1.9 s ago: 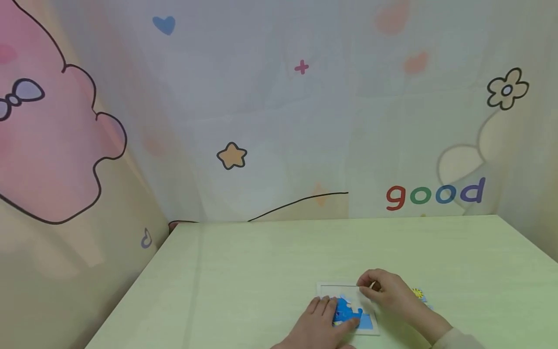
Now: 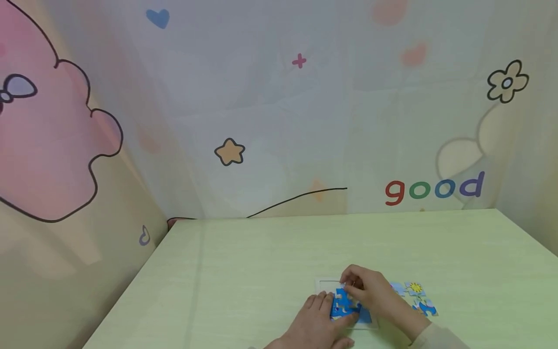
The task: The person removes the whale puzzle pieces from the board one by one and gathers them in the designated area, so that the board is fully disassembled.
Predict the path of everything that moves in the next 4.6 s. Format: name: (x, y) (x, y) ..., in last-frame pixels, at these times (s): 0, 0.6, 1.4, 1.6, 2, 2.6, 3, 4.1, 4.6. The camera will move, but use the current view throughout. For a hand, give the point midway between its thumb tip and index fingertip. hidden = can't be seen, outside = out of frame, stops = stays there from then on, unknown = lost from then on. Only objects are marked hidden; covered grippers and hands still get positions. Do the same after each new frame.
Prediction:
blue whale body puzzle piece: (345, 300) (365, 291) (388, 293) (394, 299) (400, 304) stops
right hand: (341, 279) (358, 271) (382, 274) (386, 278) (390, 282) (392, 285) (393, 286) (382, 277) (366, 272)

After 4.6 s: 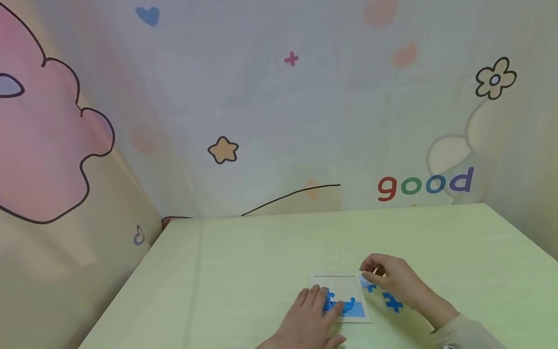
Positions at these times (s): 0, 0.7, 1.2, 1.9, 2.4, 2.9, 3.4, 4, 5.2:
blue whale head puzzle piece: (330, 296) (330, 296) (330, 296) (321, 293) (321, 293) (325, 289) (339, 276) (358, 282) (373, 295)
left hand: (343, 310) (343, 317) (344, 325) stops
right hand: (358, 267) (338, 270) (328, 276) (327, 283) (326, 281) (328, 274) (340, 265) (356, 269) (371, 281)

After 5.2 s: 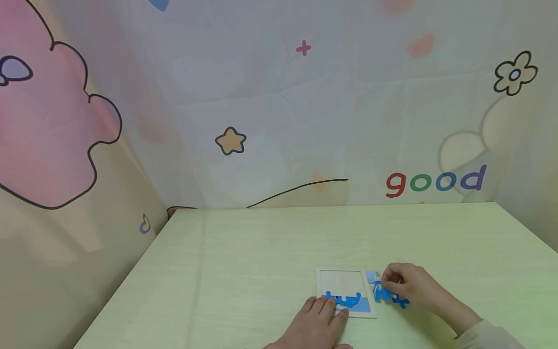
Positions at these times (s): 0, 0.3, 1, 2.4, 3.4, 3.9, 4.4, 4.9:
light blue corner puzzle piece: (362, 304) (362, 304) (362, 304) (362, 304) (363, 305) (363, 304) (363, 303) (376, 294)
right hand: (378, 277) (377, 279) (375, 281) (356, 286) (356, 287) (355, 285) (355, 283) (364, 276)

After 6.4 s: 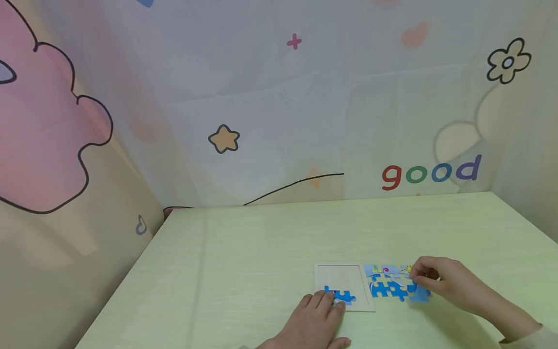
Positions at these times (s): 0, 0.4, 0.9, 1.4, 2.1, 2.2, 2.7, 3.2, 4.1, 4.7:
light blue corner puzzle piece: (419, 294) (432, 302) (437, 307) stops
right hand: (406, 274) (418, 279) (419, 284) (418, 285) (418, 286) (418, 286) (409, 275) (387, 268) (361, 274) (353, 278)

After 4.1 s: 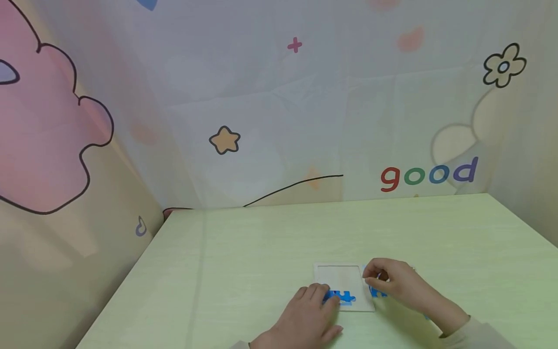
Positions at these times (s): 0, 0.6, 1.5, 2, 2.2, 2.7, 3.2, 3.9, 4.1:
blue whale belly puzzle piece: (345, 298) (345, 298) (340, 297) (340, 297) (341, 296) (343, 295) (350, 286) (368, 279) (373, 280)
left hand: (338, 303) (325, 292) stops
right hand: (361, 275) (353, 279) (343, 287) (344, 286) (343, 284) (343, 281) (349, 273) (365, 267) (369, 267)

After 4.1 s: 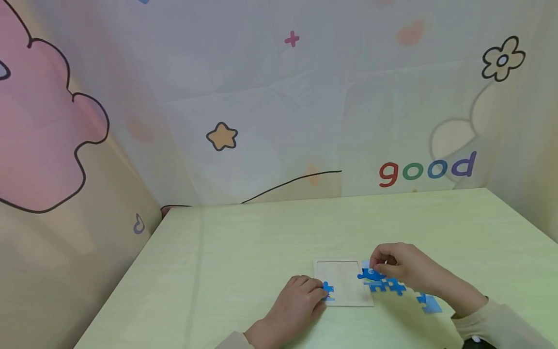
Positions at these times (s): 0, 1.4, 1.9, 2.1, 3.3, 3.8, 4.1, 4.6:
blue whale belly puzzle piece: (371, 276) (400, 303) (404, 304) stops
right hand: (367, 263) (394, 285) (398, 287) (398, 287) (387, 274) (373, 269) (362, 269) (346, 273)

